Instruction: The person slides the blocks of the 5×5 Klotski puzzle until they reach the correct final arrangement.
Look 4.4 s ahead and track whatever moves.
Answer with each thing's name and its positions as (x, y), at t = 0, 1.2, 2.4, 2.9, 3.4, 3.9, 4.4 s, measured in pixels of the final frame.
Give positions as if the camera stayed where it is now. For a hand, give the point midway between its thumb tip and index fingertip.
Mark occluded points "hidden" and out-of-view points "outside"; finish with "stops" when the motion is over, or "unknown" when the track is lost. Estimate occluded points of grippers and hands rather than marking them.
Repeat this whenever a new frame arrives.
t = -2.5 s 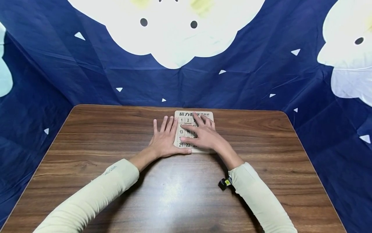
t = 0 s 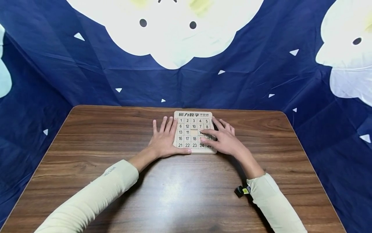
number 10 tile: (194, 126) (194, 133) (194, 133) (195, 133) (200, 133) hidden hidden
right hand: (196, 136) (191, 130) (194, 131) (191, 137) (193, 137) (188, 137) (187, 137)

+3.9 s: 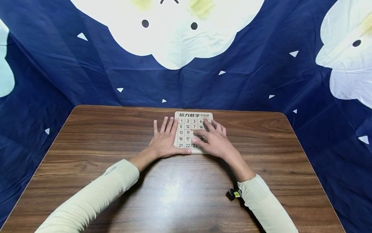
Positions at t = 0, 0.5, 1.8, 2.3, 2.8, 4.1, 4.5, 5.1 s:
right hand: (188, 137) (188, 137) (187, 135) (185, 134) (190, 133) (201, 136) (200, 131) (201, 137)

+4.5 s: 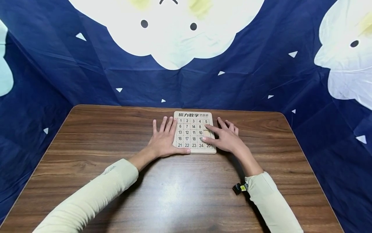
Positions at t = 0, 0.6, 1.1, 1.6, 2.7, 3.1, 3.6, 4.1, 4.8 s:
right hand: (200, 132) (200, 137) (194, 138) (196, 138) (191, 137) (193, 133) (192, 132) (199, 133) (201, 138)

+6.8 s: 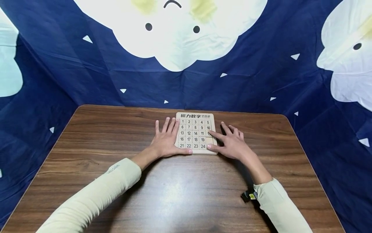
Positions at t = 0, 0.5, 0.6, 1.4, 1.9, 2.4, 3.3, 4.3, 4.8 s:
number 18 tile: (196, 140) (196, 140) (196, 140) (196, 140) (203, 140) (202, 140) (202, 140) (203, 135) (202, 134)
right hand: (204, 138) (198, 146) (199, 146) (201, 144) (198, 145) (191, 140) (197, 140) (198, 141) (192, 145)

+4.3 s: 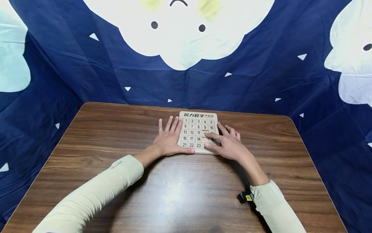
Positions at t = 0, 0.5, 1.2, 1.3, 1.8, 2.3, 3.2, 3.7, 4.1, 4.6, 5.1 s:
number 12 tile: (192, 133) (192, 133) (192, 133) (192, 133) (192, 133) (192, 133) (192, 139) (192, 139) (192, 139) (192, 139) (198, 140)
number 17 tile: (192, 138) (192, 138) (192, 138) (192, 138) (198, 139) (198, 139) (199, 139) (199, 139) (199, 137) (199, 133) (199, 133)
right hand: (201, 140) (195, 145) (201, 144) (197, 144) (194, 144) (188, 140) (192, 140) (189, 142) (192, 141) (189, 141) (193, 143)

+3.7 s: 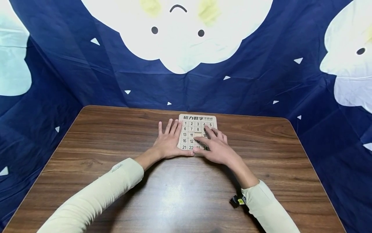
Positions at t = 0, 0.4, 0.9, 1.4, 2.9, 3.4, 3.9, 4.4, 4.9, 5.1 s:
number 12 tile: (191, 141) (191, 141) (191, 141) (198, 142) hidden hidden hidden (199, 141) stops
number 17 tile: (198, 142) (198, 139) (198, 135) (198, 135) (198, 135) (198, 135) (198, 135) (197, 135) (192, 135) (191, 135)
right hand: (189, 144) (192, 143) (189, 143) (193, 145) (181, 141) (182, 145) (181, 141) (190, 140) (187, 142) (190, 145)

